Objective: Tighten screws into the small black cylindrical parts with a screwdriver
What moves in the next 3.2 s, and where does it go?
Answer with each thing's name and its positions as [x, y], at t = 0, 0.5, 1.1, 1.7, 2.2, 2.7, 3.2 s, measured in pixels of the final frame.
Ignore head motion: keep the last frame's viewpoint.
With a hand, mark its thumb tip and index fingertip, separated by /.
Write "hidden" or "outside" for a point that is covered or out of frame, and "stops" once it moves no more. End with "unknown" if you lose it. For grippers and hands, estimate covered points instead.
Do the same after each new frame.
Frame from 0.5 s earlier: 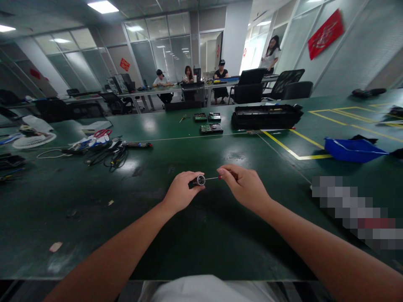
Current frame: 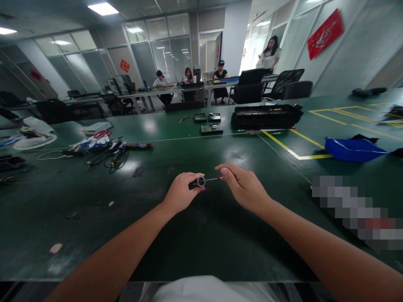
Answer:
black cylindrical part with silver rim: [198, 182] [198, 183] [197, 182] [196, 180] [199, 180] [190, 175] [204, 189]
small red-handled screwdriver: [221, 178] [222, 178] [220, 179] [219, 175] [225, 170] stops
left hand: [203, 188]/[205, 176] [202, 188]/[205, 176] [201, 187]/[204, 175] [201, 185]/[203, 173] [201, 186]/[205, 173] [195, 176]/[195, 169] [208, 192]/[208, 187]
right hand: [222, 171]/[215, 169] [222, 172]/[215, 165] [220, 173]/[215, 170] [220, 174]/[219, 170] [231, 158]/[229, 164] stops

